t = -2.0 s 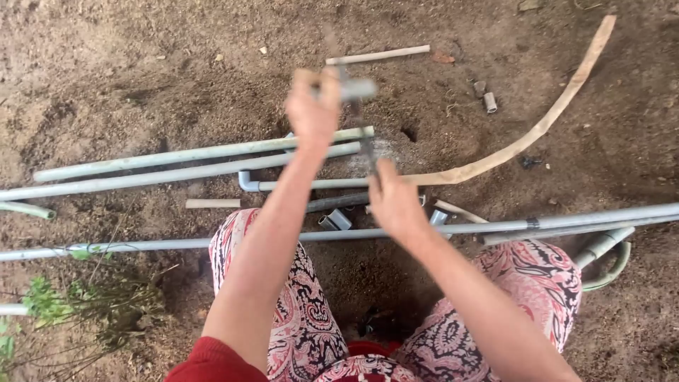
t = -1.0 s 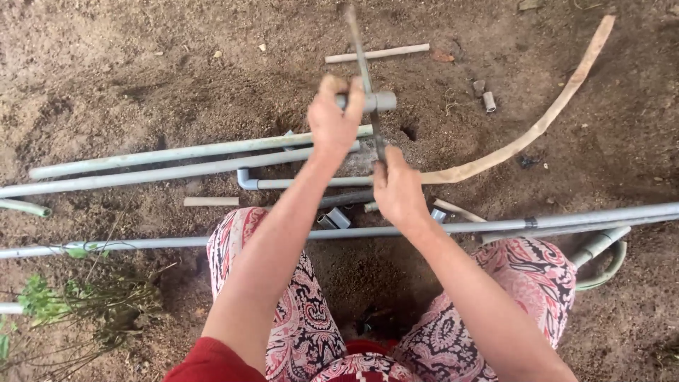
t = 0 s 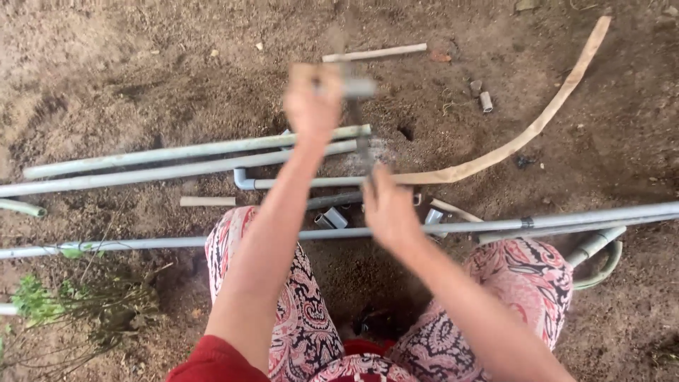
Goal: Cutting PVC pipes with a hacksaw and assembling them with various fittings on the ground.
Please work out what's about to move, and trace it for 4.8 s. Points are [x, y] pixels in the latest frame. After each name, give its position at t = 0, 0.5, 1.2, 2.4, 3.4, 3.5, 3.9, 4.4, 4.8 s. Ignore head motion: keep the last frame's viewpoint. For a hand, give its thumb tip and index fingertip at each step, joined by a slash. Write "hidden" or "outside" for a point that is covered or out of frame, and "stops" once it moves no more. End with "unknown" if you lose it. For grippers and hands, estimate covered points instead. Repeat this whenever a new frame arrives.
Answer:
hacksaw blade: [358, 119] [338, 112] [359, 90] [369, 156] [353, 170] [353, 168] [348, 165] [350, 168] [348, 159]
short wide gray PVC pipe piece: [345, 88] [321, 81] [356, 99] [314, 89] [331, 131] stops
left hand: [326, 71]/[322, 77] [313, 61]/[309, 75] [348, 79]/[339, 91] [329, 103]/[306, 98] [328, 136]/[323, 128] [326, 128]/[323, 130] [317, 119]/[316, 128] [327, 120]/[321, 128] [325, 118]/[322, 129]
right hand: [368, 183]/[367, 183] [362, 188]/[359, 183] [371, 168]/[366, 156] [404, 225]/[404, 215] [367, 215]/[369, 201] [367, 217]/[370, 207] [361, 216]/[364, 206] [360, 212]/[363, 201] [359, 204]/[360, 197]

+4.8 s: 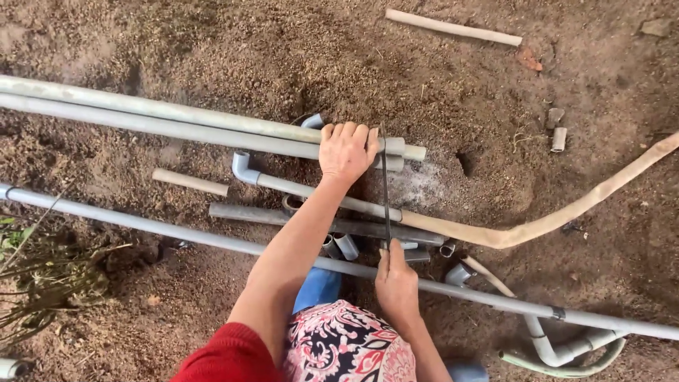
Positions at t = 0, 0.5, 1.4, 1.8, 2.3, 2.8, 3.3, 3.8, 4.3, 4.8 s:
hacksaw blade: [385, 189] [383, 127] [383, 120] [385, 197] [384, 120] [387, 125] [384, 117] [382, 117] [387, 124] [383, 117]
right hand: [383, 255]/[385, 243] [380, 188]/[383, 183] [382, 180]/[386, 175] [381, 265]/[388, 250] [380, 175]/[383, 176] [382, 176]/[382, 180] [382, 176]/[383, 180] [383, 172]/[382, 174] [380, 178]/[381, 182] [384, 176]/[384, 175]

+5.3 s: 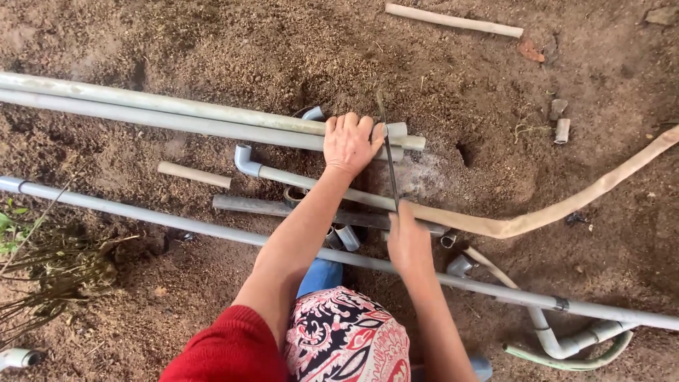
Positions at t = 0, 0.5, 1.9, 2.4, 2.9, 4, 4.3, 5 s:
hacksaw blade: [389, 157] [386, 136] [387, 118] [386, 114] [391, 182] [394, 182] [397, 181] [382, 114]
right hand: [395, 216]/[397, 212] [390, 190]/[388, 191] [387, 165]/[387, 168] [387, 169]/[387, 173] [389, 244]/[397, 229] [400, 248]/[399, 235] [405, 245]/[403, 235] [389, 164]/[389, 169]

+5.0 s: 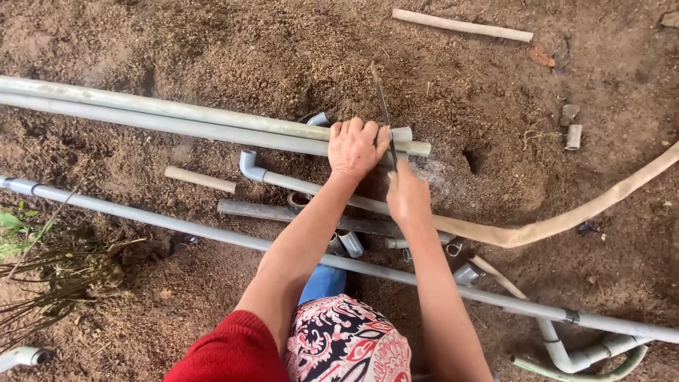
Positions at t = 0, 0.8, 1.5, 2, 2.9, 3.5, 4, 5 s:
hacksaw blade: [385, 121] [385, 117] [391, 150] [392, 157] [389, 118] [392, 174] [386, 122] [393, 123]
right hand: [392, 172]/[393, 177] [395, 170]/[395, 166] [398, 210]/[401, 203] [398, 218]/[397, 224] [387, 176]/[389, 178] [393, 240]/[397, 228] [395, 176]/[397, 171] [388, 180]/[390, 176]

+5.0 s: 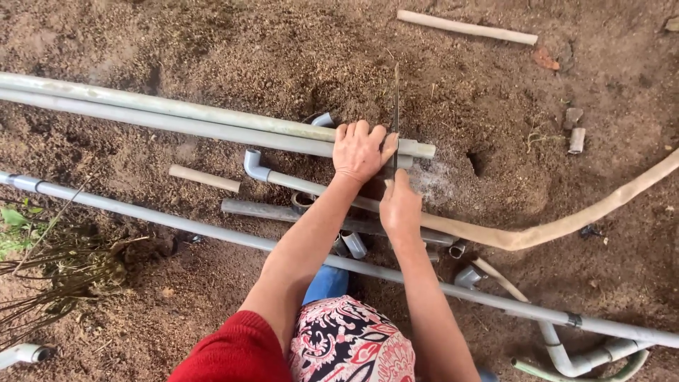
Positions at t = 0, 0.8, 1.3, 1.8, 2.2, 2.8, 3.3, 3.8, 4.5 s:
hacksaw blade: [397, 123] [393, 183] [395, 131] [394, 186] [391, 115] [402, 190] [403, 171] [394, 137] [401, 174]
short wide gray PVC pipe piece: [396, 145] [393, 145] [395, 144] [393, 146] [396, 135] [393, 136] stops
right hand: [391, 180]/[393, 176] [388, 243]/[395, 231] [392, 187]/[398, 179] [388, 248]/[395, 233] [394, 171]/[396, 173] [404, 247]/[405, 236] [408, 230]/[412, 217] [397, 192]/[399, 188] [410, 237]/[410, 229]

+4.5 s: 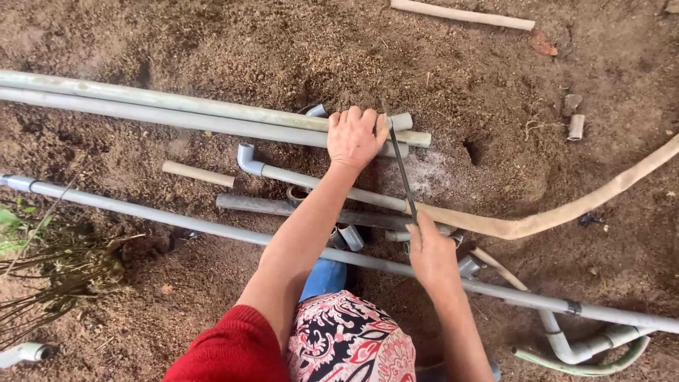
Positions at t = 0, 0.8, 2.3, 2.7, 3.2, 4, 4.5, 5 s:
hacksaw blade: [400, 164] [391, 102] [417, 153] [475, 186] [504, 276] stops
short wide gray PVC pipe piece: [388, 123] [391, 129] [396, 172] [386, 196] [560, 264] [595, 211] [627, 194] [656, 191]
left hand: [384, 117]/[371, 122] [386, 119]/[374, 122] [398, 187]/[400, 174] [387, 192]/[377, 170] [640, 264]/[551, 202] [577, 240]/[580, 187] [622, 223]/[590, 179] [649, 230]/[595, 188]
right hand: [409, 228]/[410, 219] [389, 158]/[392, 157] [425, 223]/[417, 216] [464, 229]/[461, 228] [557, 299]/[637, 280] [578, 222]/[616, 198] [606, 196]/[653, 187] [640, 192]/outside

